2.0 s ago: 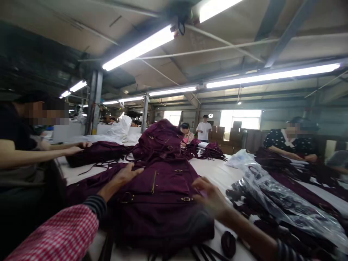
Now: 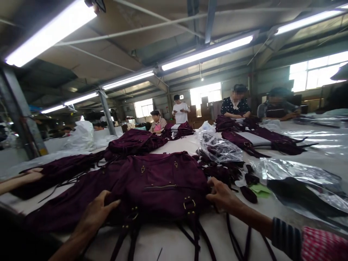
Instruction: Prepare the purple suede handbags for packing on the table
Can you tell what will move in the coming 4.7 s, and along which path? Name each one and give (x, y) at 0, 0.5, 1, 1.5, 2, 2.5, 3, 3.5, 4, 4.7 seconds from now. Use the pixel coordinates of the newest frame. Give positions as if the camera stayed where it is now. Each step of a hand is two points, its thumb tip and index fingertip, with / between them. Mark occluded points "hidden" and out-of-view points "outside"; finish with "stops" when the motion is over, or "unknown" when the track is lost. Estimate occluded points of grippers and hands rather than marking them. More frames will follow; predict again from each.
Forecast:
purple suede handbag: (160, 185) (168, 206) (174, 201) (179, 195) (189, 195) (180, 185) (180, 188) (181, 193) (181, 191) (179, 189)
right hand: (208, 196)/(207, 188) (214, 166)/(210, 165) (206, 176)/(193, 159) (259, 193)/(255, 193) (230, 193)/(239, 198) (230, 196)/(235, 197) (219, 165)/(219, 166) (253, 221)/(253, 231) (249, 246)/(253, 257) (220, 164)/(217, 162)

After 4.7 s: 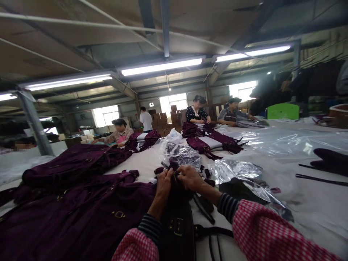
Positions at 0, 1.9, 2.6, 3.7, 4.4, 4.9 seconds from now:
purple suede handbag: (133, 221) (138, 249) (119, 257) (129, 239) (124, 251) (133, 234)
left hand: (173, 168)/(173, 176) (178, 245)/(187, 252) (141, 258)/(140, 260) (157, 242)/(161, 244) (161, 244)/(166, 243) (158, 245)/(162, 249)
right hand: (180, 176)/(178, 174) outside outside/(180, 246) (164, 229)/(163, 223) (172, 243)/(170, 245) (184, 228)/(183, 231)

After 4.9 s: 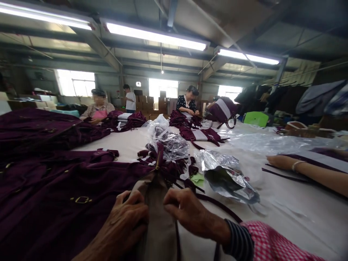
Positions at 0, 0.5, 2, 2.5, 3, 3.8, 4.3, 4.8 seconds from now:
purple suede handbag: (111, 214) (105, 220) (108, 226) (108, 226) (102, 219) (98, 228) (110, 217) (105, 218)
small light green sheet: (198, 181) (195, 178) (152, 215) (148, 217) hidden hidden hidden hidden
left hand: (139, 223)/(144, 227) (136, 227)/(140, 233) (146, 222)/(146, 234) (148, 225)/(149, 238) (146, 227)/(146, 239) (144, 225)/(146, 231) (150, 192)/(152, 198) (145, 199)/(146, 204)
right hand: (169, 207)/(168, 210) (195, 180)/(195, 184) (153, 212)/(153, 204) (150, 210)/(147, 207) (148, 212)/(141, 206) (148, 217)/(147, 211) outside (177, 178)/(177, 182)

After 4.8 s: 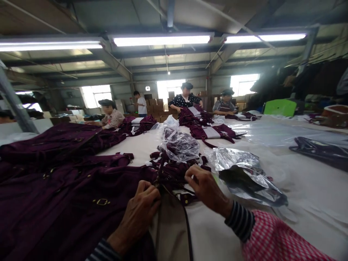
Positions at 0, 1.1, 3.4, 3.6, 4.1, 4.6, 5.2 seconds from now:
purple suede handbag: (122, 217) (124, 213) hidden (121, 225) (113, 232) (109, 238) (109, 244)
bundled purple shoulder strap with white wrap: (191, 181) (198, 188) (198, 188) (198, 188) (195, 189) (216, 216) (229, 247)
right hand: (187, 180)/(188, 184) (211, 223)/(211, 229) (254, 211)/(255, 217) (262, 223)/(275, 235) (201, 194)/(202, 199) (213, 222)/(221, 230) (214, 193)/(221, 204)

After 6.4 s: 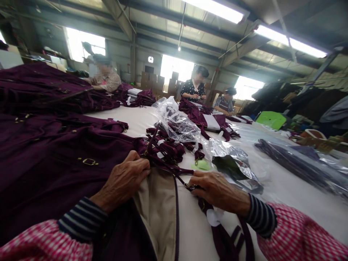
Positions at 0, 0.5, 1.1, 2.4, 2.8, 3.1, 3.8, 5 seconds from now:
purple suede handbag: (103, 196) (97, 197) (90, 201) (92, 196) stops
bundled purple shoulder strap with white wrap: (214, 216) (218, 220) (181, 218) (178, 217) (178, 216) (179, 217) (180, 217) (181, 211)
left hand: (146, 169)/(145, 174) (145, 167)/(146, 171) (147, 168)/(145, 172) (146, 172)/(151, 171) (151, 169)/(149, 168) (150, 172)/(155, 169) (152, 174)/(153, 175) (155, 169)/(155, 171)
right hand: (192, 190)/(194, 190) (194, 181)/(198, 189) (165, 178)/(166, 183) (159, 180)/(159, 182) (152, 176)/(151, 176) (157, 174)/(156, 178) (182, 176)/(181, 185) (155, 163)/(159, 172)

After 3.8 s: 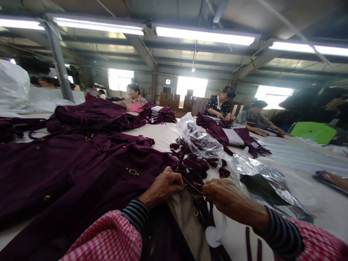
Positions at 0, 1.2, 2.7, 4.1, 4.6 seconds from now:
purple suede handbag: (136, 203) (137, 201) (128, 201) (164, 205) (161, 192)
bundled purple shoulder strap with white wrap: (214, 235) (215, 227) (211, 226) hidden hidden
left hand: (181, 188)/(183, 189) (184, 183)/(185, 185) (180, 185)/(182, 188) (189, 171)/(185, 171) (176, 202)/(174, 198)
right hand: (211, 192)/(211, 201) (186, 177)/(188, 186) (183, 180)/(189, 192) (167, 204)/(160, 190) (214, 179)/(213, 184)

